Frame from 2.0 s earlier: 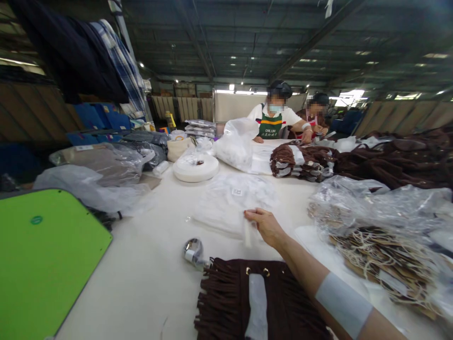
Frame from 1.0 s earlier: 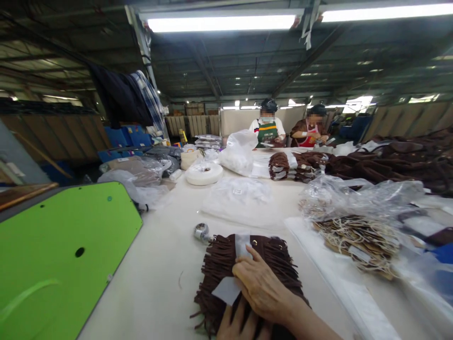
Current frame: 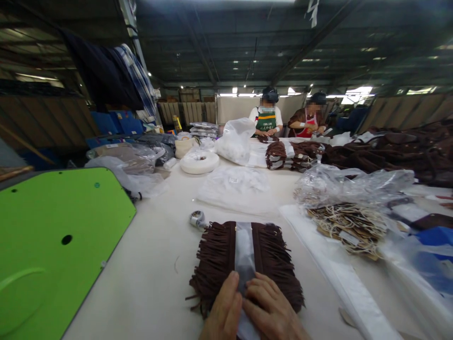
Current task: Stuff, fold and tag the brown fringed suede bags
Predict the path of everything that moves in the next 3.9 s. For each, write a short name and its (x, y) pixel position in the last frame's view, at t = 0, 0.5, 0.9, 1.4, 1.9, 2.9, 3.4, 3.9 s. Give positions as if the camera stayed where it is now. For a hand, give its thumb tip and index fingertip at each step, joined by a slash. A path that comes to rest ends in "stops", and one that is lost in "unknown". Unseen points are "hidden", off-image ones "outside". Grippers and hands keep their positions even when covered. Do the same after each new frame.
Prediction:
brown fringed suede bag: (245, 266) (245, 267) (246, 267) (245, 267) (247, 270) (246, 271) (247, 275) (247, 276)
translucent white paper strip: (245, 266) (243, 265) (244, 270) (245, 274) (248, 279) (248, 295) (250, 322) (251, 311)
left hand: (233, 314)/(239, 293) (244, 322)/(248, 301) (242, 327)/(250, 308) (244, 328)/(254, 315) (239, 326)/(251, 318) (248, 332)/(258, 324) (248, 331)/(258, 323) outside/(260, 325)
right hand: (252, 305)/(241, 306) (253, 316)/(238, 312) (257, 330)/(241, 322) outside outside outside unknown

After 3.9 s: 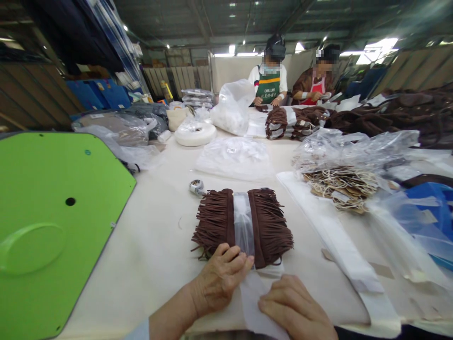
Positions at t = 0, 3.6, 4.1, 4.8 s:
translucent white paper strip: (246, 250) (242, 222) stops
left hand: (244, 275)/(254, 261) (233, 258)/(244, 224) (240, 256)/(247, 224) (238, 256)/(245, 224)
right hand: (274, 307)/(261, 301) (307, 231)/(310, 240) (244, 207)/(246, 212) (248, 201)/(245, 205)

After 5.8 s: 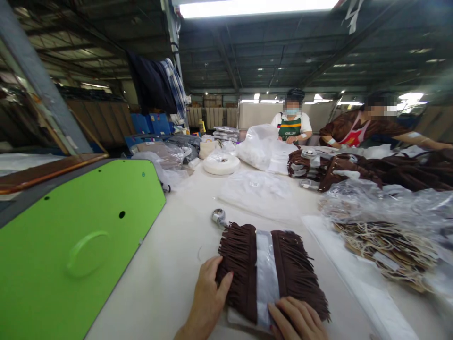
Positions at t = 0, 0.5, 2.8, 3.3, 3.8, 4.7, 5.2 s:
brown fringed suede bag: (268, 273) (268, 274) (253, 267) stops
coiled strap in plastic wrap: (219, 217) (219, 217) (219, 217) (219, 217) (219, 217) (213, 210) (212, 209)
small piece of clear tape: hidden hidden (333, 234) (280, 230) (241, 226) (227, 224) (228, 226)
left hand: (227, 271)/(223, 258) (216, 230)/(214, 230) (314, 222)/(306, 213) (256, 226)/(259, 239) (221, 224)/(227, 227) (219, 224)/(223, 225) (215, 217)/(212, 225)
right hand: (277, 317)/(268, 305) (285, 282)/(277, 267) (321, 222)/(319, 231) (268, 240)/(274, 256) (248, 226)/(246, 231) (230, 222)/(231, 229) (230, 225)/(231, 231)

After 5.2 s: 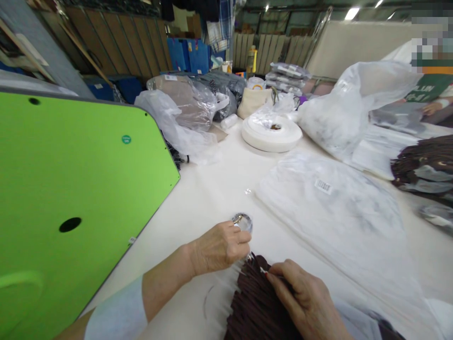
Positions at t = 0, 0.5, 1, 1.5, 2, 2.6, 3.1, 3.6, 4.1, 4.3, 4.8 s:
coiled strap in plastic wrap: (241, 224) (240, 225) (241, 225) (237, 219) (233, 212) (233, 211) (236, 211) (247, 214) (246, 216) (243, 217) (243, 214)
small piece of clear tape: (264, 271) (263, 272) (263, 270) (251, 247) (250, 238) stops
left hand: (245, 245)/(236, 257) (235, 243)/(243, 254) (245, 255)/(252, 258) (237, 244)/(244, 250) (236, 235)/(247, 237) (235, 234)/(247, 236) (236, 232)/(244, 239) (237, 225)/(239, 237) (234, 239)/(241, 236) (235, 234)/(235, 237) (238, 230)/(236, 234)
right hand: (271, 276)/(269, 284) (271, 276)/(270, 285) (272, 277)/(269, 286) (259, 249)/(258, 256) (258, 241)/(253, 243) (257, 243)/(253, 249) (256, 246)/(253, 250) (255, 248)/(251, 252) (257, 245)/(252, 245) (254, 247)/(250, 247) (258, 247)/(249, 242)

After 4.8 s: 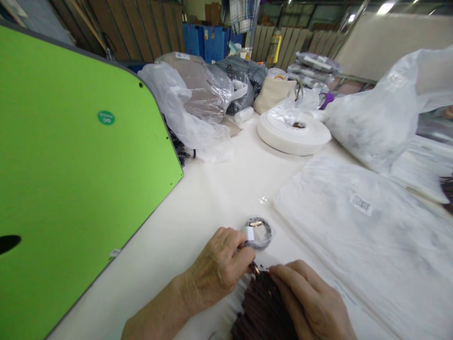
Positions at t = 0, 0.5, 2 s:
left hand: (252, 257)/(248, 260) (251, 256)/(248, 261) (243, 269)/(248, 279)
right hand: (279, 285)/(265, 274) (269, 279)/(261, 282) (266, 272)/(259, 280)

